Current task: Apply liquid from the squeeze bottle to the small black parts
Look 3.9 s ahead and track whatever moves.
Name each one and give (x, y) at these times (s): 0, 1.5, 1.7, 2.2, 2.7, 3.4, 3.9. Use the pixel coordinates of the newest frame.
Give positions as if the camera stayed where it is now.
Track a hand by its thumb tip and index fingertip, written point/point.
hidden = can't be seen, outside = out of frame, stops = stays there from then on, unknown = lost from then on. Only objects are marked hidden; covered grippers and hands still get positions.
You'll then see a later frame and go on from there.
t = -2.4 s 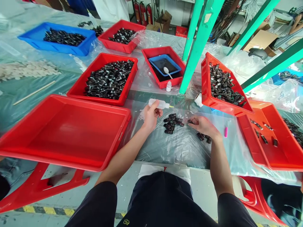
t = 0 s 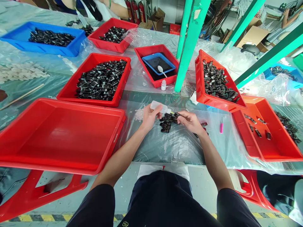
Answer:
white squeeze bottle with yellow nozzle: (160, 108) (159, 105) (159, 106) (158, 106) (158, 106) (152, 102) (152, 102)
small black plastic part: (177, 115) (178, 111) (178, 111) (178, 111) (178, 113) (179, 111) (201, 113)
left hand: (163, 105)/(163, 108) (161, 103)/(162, 106) (161, 103)/(163, 106) (161, 104)/(162, 106) (161, 105)/(161, 107) (152, 98)/(154, 104) (151, 97)/(153, 104)
right hand: (177, 116)/(175, 119) (180, 113)/(175, 109) (179, 113)/(176, 109) (179, 114)/(176, 109) (179, 115)/(176, 110) (179, 113)/(177, 109) (191, 112)/(192, 113)

